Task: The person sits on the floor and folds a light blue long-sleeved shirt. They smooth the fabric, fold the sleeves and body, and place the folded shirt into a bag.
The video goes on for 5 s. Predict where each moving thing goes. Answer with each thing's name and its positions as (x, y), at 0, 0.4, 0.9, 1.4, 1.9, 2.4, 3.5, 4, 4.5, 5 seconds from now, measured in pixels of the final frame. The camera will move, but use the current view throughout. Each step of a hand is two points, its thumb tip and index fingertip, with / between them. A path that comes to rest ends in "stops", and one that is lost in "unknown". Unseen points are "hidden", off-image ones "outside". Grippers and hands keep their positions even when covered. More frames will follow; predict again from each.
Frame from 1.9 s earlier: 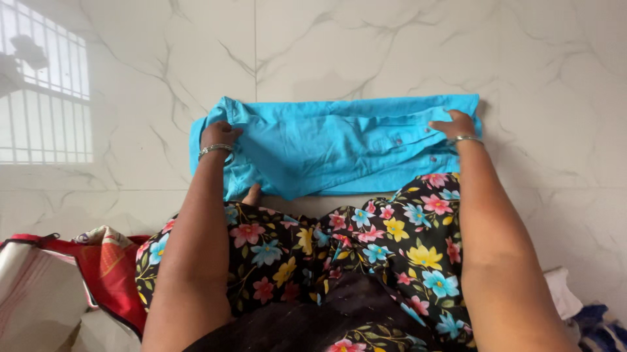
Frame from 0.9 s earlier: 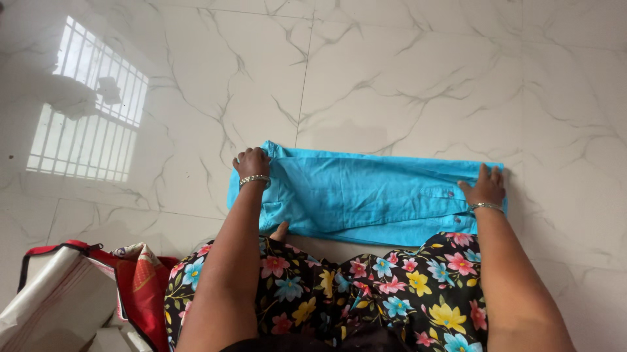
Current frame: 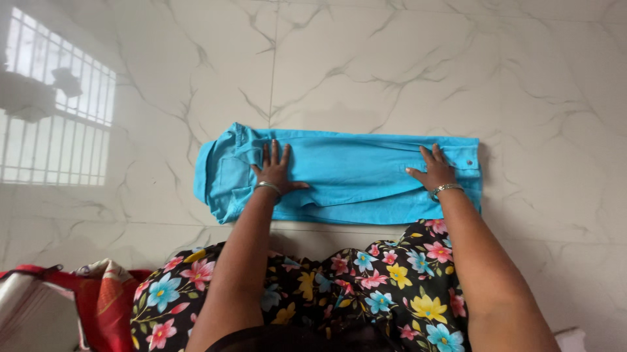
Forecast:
light blue long-sleeved shirt: (340, 176) (333, 173) (332, 170) (351, 166) (327, 165) (325, 166) (325, 166) (318, 171) (319, 172) (317, 167)
left hand: (309, 188)/(285, 143) (268, 149)/(239, 128) (336, 176)/(320, 147) (351, 177)/(348, 158) (354, 174)/(334, 165) (346, 171)/(342, 159) (342, 181)/(335, 178) (346, 153)/(334, 150) (350, 147)/(340, 150) (357, 150)/(351, 152)
right hand: (407, 173)/(422, 147) (484, 159)/(489, 161) (459, 167)/(465, 164) (453, 154)/(462, 149) (421, 151)/(429, 137) (377, 183)/(376, 163) (401, 185)/(401, 177) (381, 185)/(383, 168) (390, 169)/(389, 156) (378, 178)/(375, 163)

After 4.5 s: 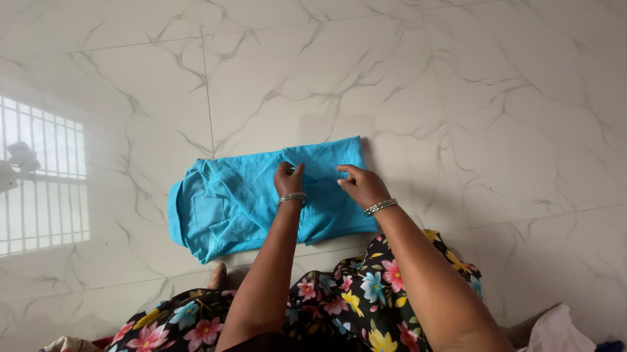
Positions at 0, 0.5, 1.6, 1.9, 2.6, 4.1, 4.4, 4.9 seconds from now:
light blue long-sleeved shirt: (272, 198) (269, 193) (276, 193) (276, 193) (273, 193) (269, 195) (262, 192) (254, 172)
left hand: (303, 164)/(293, 169) (308, 167)/(302, 170) (306, 198)/(299, 194) (279, 195)/(265, 186) (320, 205)/(300, 182) (268, 219)/(278, 207) (228, 232)/(240, 213) (230, 194)/(227, 194)
right hand: (338, 181)/(337, 169) (333, 191)/(327, 177) (328, 177)/(329, 175) (349, 158)/(350, 152) (350, 170)/(371, 144) (331, 176)/(335, 148) (330, 183)/(331, 158) (327, 202)/(327, 179)

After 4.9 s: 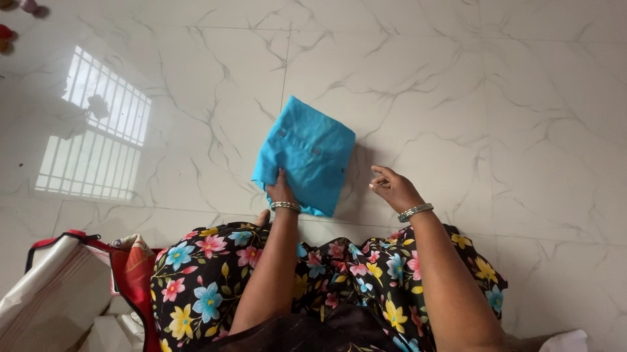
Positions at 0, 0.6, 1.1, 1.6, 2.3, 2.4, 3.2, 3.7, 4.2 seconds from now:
light blue long-sleeved shirt: (306, 156) (302, 163) (342, 130) (337, 167) (338, 185) (339, 185) (344, 183) (346, 184) (341, 178)
left hand: (282, 169)/(278, 170) (281, 174)/(278, 180) (326, 171)/(338, 160) (331, 202)/(321, 174) (318, 225)/(317, 195) (320, 224)/(323, 199) (315, 238)/(316, 218) (323, 240)/(329, 220) (325, 236)/(327, 219)
right hand: (370, 186)/(373, 168) (364, 188)/(366, 174) (410, 163)/(413, 151) (361, 172)/(372, 150) (354, 225)/(359, 199) (350, 223)/(356, 193) (357, 216)/(354, 214) (350, 166)/(365, 144) (362, 150)/(381, 136)

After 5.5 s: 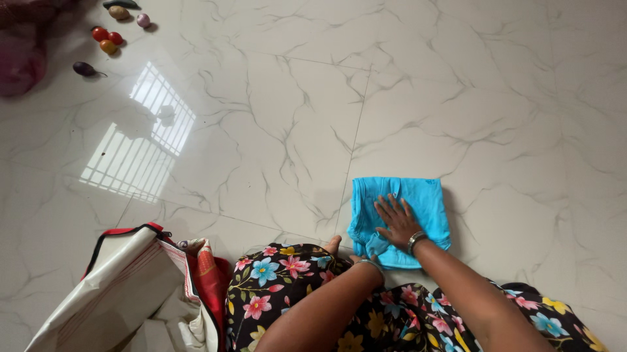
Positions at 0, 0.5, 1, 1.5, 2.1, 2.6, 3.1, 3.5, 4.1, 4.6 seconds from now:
left hand: (382, 285)/(381, 268) (383, 282)/(381, 268) (382, 284)/(382, 273) (385, 281)/(382, 262) (394, 258)/(371, 229) (407, 232)/(383, 214) (399, 225)/(378, 204) (393, 219)/(366, 201) (375, 205)/(347, 196) (376, 205)/(365, 205)
right hand: (379, 222)/(383, 196) (373, 217)/(380, 191) (370, 233)/(371, 208) (418, 188)/(439, 174) (422, 224)/(439, 236) (414, 222)/(417, 204) (412, 226)/(428, 207) (393, 222)/(402, 197) (404, 221)/(421, 202) (427, 213)/(433, 210)

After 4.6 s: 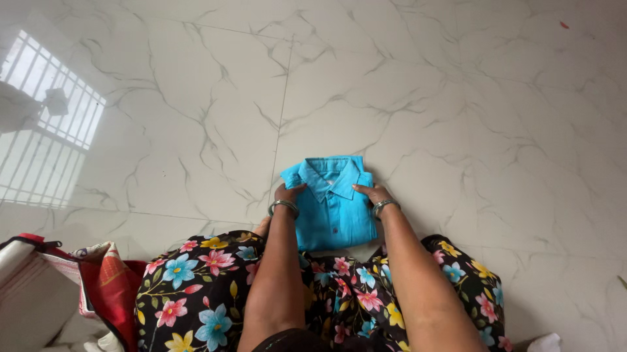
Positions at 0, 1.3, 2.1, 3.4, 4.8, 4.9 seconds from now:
light blue long-sleeved shirt: (329, 202) (337, 205) (337, 205) (334, 200) (294, 245) (258, 284)
left hand: (305, 183)/(295, 183) (331, 199)/(314, 179) (340, 207)/(324, 189) (292, 193)/(289, 185) (253, 340)/(244, 326) outside
right hand: (354, 186)/(360, 182) (338, 174)/(354, 156) (345, 204)/(360, 188) (378, 201)/(372, 189) (323, 262)/(322, 246) (294, 286)/(289, 268)

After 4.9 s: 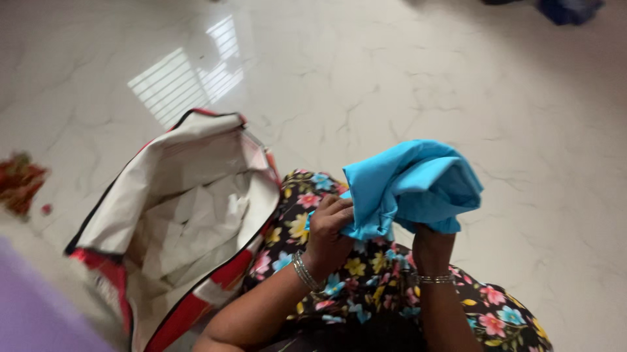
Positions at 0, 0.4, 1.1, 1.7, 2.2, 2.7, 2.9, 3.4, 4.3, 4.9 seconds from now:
light blue long-sleeved shirt: (409, 191) (212, 193) (215, 236) (190, 224) (188, 225) (196, 226) (197, 230) (181, 218) stops
red and white zippered bag: (181, 230) (181, 230) (181, 230) (179, 221) (157, 222) (176, 231) (162, 229) (181, 220) (164, 228) (174, 225)
left hand: (364, 223)/(367, 208) (175, 250)/(158, 241) (201, 243)/(187, 233) (230, 258)/(225, 225) (238, 235)/(231, 221) (241, 197)/(228, 193) (231, 209)/(209, 193) (166, 162)/(131, 135) (180, 210)/(165, 202) (295, 120)/(267, 85)
right hand: (415, 216)/(419, 202) (289, 210)/(286, 194) (256, 245)/(253, 230) (262, 207)/(278, 174) (253, 237)/(248, 205) (294, 234)/(290, 211) (295, 244)/(287, 221) (316, 258)/(315, 233) (331, 267)/(329, 246) (391, 296)/(396, 278)

